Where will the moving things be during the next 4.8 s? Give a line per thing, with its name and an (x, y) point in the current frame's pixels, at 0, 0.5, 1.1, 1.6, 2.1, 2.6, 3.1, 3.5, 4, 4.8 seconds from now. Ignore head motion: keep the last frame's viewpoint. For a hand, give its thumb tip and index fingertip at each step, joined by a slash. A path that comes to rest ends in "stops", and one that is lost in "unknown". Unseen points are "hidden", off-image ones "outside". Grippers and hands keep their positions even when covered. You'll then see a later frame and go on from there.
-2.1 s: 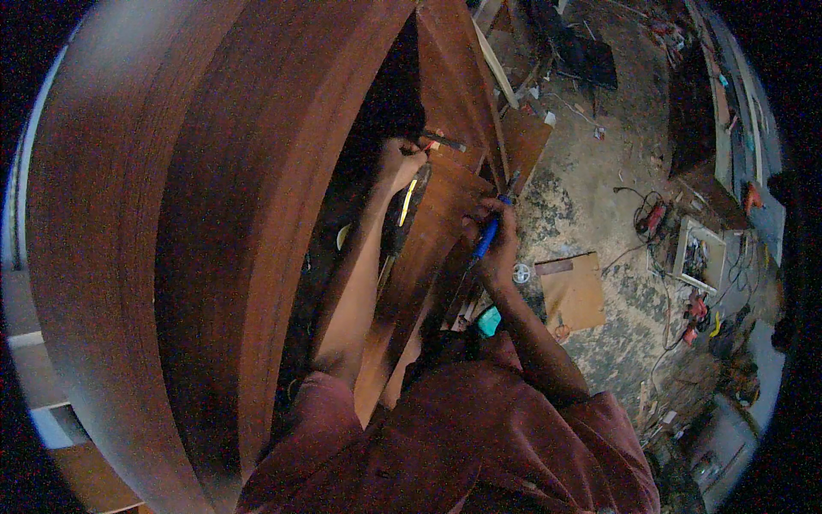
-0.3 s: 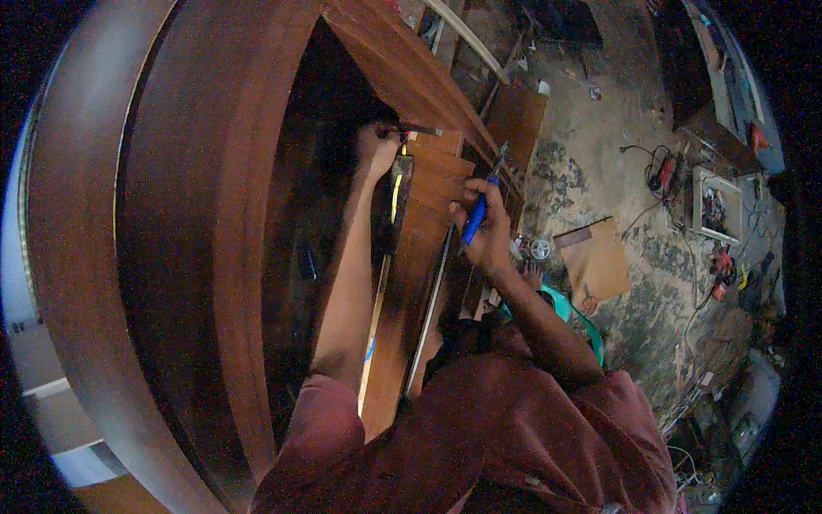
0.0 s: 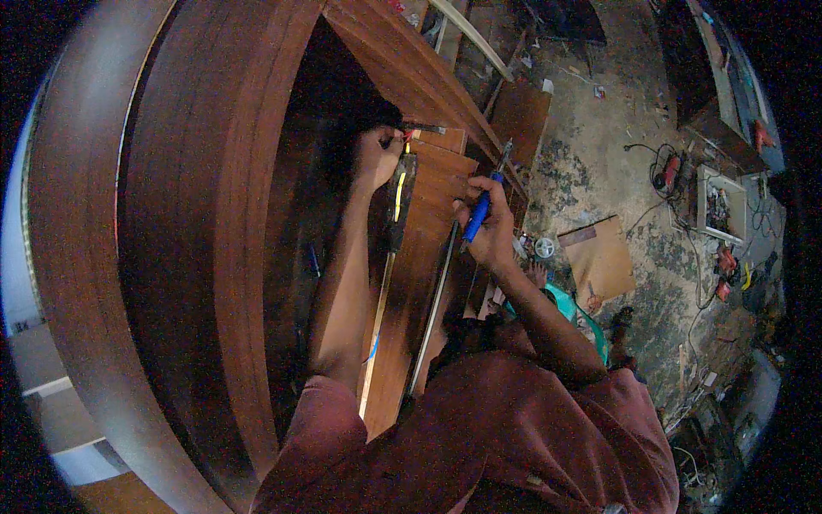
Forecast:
blue soldering iron: (487, 198) (486, 197) (482, 196) (486, 191) (497, 190) (514, 195) (541, 206) (545, 211) (564, 226) (571, 231)
left hand: (399, 140)/(398, 136) (401, 145)/(412, 132) (402, 133)/(401, 131) (409, 134)/(410, 136) (417, 147)/(418, 141) (424, 144)/(422, 142) (416, 136)/(412, 131) (412, 132)/(409, 128) (414, 149)/(412, 141) (416, 138)/(413, 138)
right hand: (458, 206)/(471, 182) (458, 205)/(469, 182) (456, 203)/(468, 180) (457, 200)/(470, 178) (470, 194)/(485, 175) (485, 198)/(500, 176) (515, 206)/(530, 184) (522, 208)/(534, 190) (543, 223)/(552, 210) (548, 229)/(560, 212)

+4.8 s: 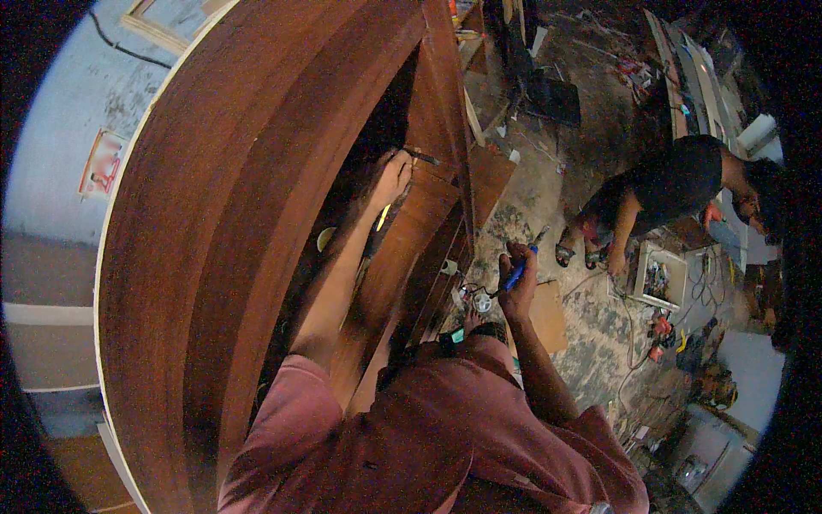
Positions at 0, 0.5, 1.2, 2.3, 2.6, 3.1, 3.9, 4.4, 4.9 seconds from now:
blue soldering iron: (524, 262) (524, 262) (526, 265) (525, 268) (526, 267) (532, 266) (508, 243) (511, 251) (513, 251)
left hand: (409, 162)/(406, 162) (410, 163)/(408, 159) (403, 165)/(404, 160) (404, 167)/(403, 160) (401, 162)/(399, 162) (391, 163)/(390, 159) (395, 151)/(396, 140) (387, 159)/(385, 153) (393, 164)/(394, 155)
right hand: (504, 259)/(516, 246) (506, 260)/(516, 250) (506, 265)/(518, 255) (506, 266)/(518, 253) (506, 266)/(517, 255) (511, 265)/(523, 254) (486, 243)/(496, 230) (493, 252)/(501, 240) (491, 251)/(501, 238)

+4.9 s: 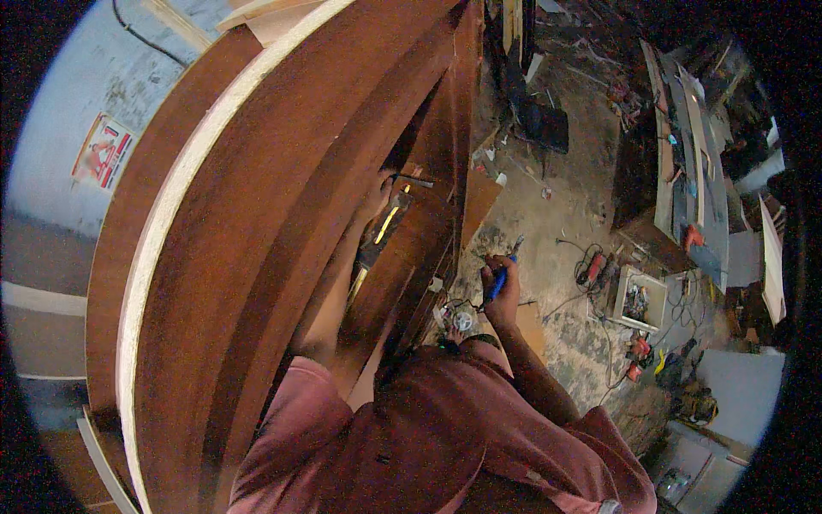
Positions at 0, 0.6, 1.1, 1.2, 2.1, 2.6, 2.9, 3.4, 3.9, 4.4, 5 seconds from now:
blue soldering iron: (505, 271) (502, 273) (473, 252) (468, 240) (457, 235) (458, 235) (457, 235) (456, 232) (457, 231) (466, 234) (465, 231)
left hand: (392, 180)/(393, 172) (408, 187)/(404, 181) (403, 196)/(400, 187) (402, 198)/(397, 190) (398, 197)/(394, 188) (401, 203)/(398, 186) (405, 207)/(402, 186) (399, 199)/(398, 186) (398, 196)/(396, 186) (398, 193)/(395, 186) (382, 187)/(377, 174)
right hand: (483, 270)/(494, 259) (483, 272)/(493, 260) (453, 247)/(464, 235) (446, 238)/(458, 226) (435, 231)/(451, 217) (436, 231)/(450, 218) (437, 237)/(448, 222) (437, 233)/(446, 218) (433, 230)/(447, 215) (445, 229)/(460, 212) (466, 238)/(463, 217)

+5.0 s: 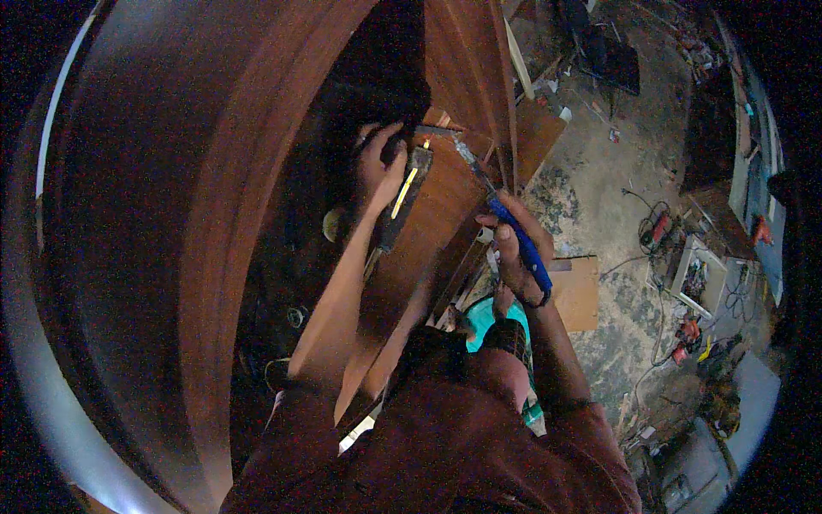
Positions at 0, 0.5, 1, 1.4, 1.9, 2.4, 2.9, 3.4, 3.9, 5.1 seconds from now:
blue soldering iron: (505, 216) (507, 193) (508, 171) (509, 170) (507, 171) (505, 173) (502, 178) (502, 178) (551, 219) (597, 287)
left hand: (404, 144)/(397, 127) (417, 199)/(408, 173) (417, 199)/(409, 172) (418, 198)/(410, 171) (417, 200)/(409, 174) (419, 196)/(410, 172) (415, 197)/(409, 174) (415, 199)/(408, 175) (412, 164)/(407, 153) (412, 154)/(403, 150)
right hand: (503, 229)/(504, 193) (503, 197)/(493, 178) (510, 173)/(495, 163) (509, 170)/(497, 160) (507, 172)/(494, 163) (503, 179)/(494, 168) (501, 180)/(491, 171) (504, 179)/(492, 169) (567, 230)/(553, 212) (606, 294)/(603, 278)

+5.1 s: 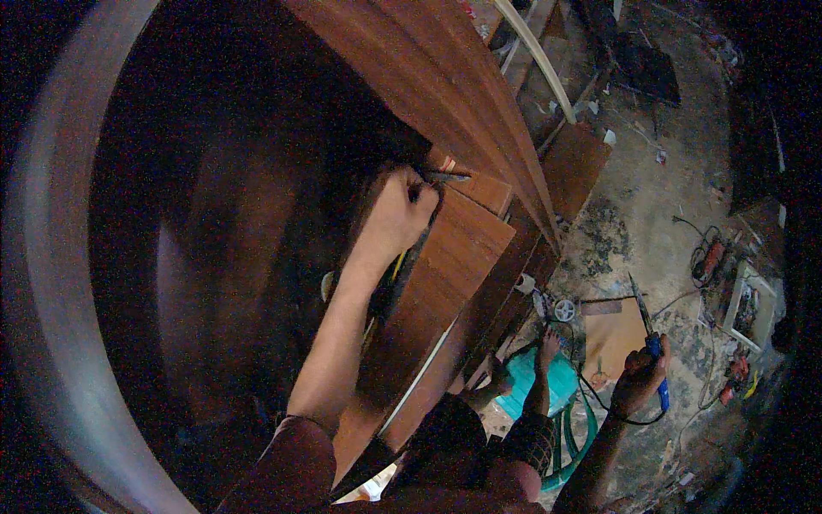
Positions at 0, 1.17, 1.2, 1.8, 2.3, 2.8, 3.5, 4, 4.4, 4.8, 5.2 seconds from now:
flat metal chisel: (441, 176) (441, 176) (441, 176) (441, 176) (441, 176) (441, 176) (444, 177) (442, 171) (429, 170) stops
left hand: (427, 190)/(417, 186) (416, 216)/(429, 196) (416, 217)/(429, 196) (411, 224)/(434, 201) (415, 229)/(432, 202) (406, 222)/(429, 201) (407, 189)/(414, 168) (396, 175)/(408, 163) (385, 174)/(391, 163) stops

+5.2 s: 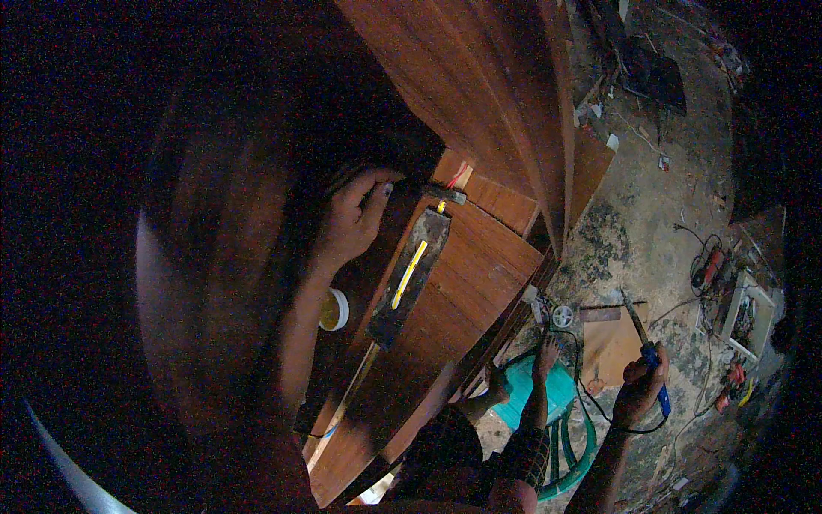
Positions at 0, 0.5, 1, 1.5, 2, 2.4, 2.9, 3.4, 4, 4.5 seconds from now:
blue soldering iron: (651, 356) (650, 354) (650, 351) (651, 347) (653, 345) (652, 361) (662, 391) (634, 435) (657, 435) (619, 423)
flat metal chisel: (429, 190) (436, 189) (451, 192) stops
small spool of solder wire: hidden hidden hidden hidden hidden hidden hidden (302, 405) (320, 381) (317, 384)
left hand: (386, 185)/(393, 176) (394, 187)/(398, 168) (438, 248)/(435, 210) (442, 242)/(435, 209) (438, 241)/(435, 204) (369, 279)/(357, 254) (400, 422)/(394, 406) (316, 424)/(310, 413) (328, 392)/(317, 361) (323, 383)/(318, 365)
right hand: (662, 364)/(656, 344) (661, 359)/(655, 339) (663, 358)/(656, 339) (664, 351)/(654, 333) (664, 348)/(657, 331) (652, 353)/(657, 338) (662, 384)/(661, 373) (627, 439)/(638, 420) (655, 430)/(664, 412) (609, 429)/(616, 405)

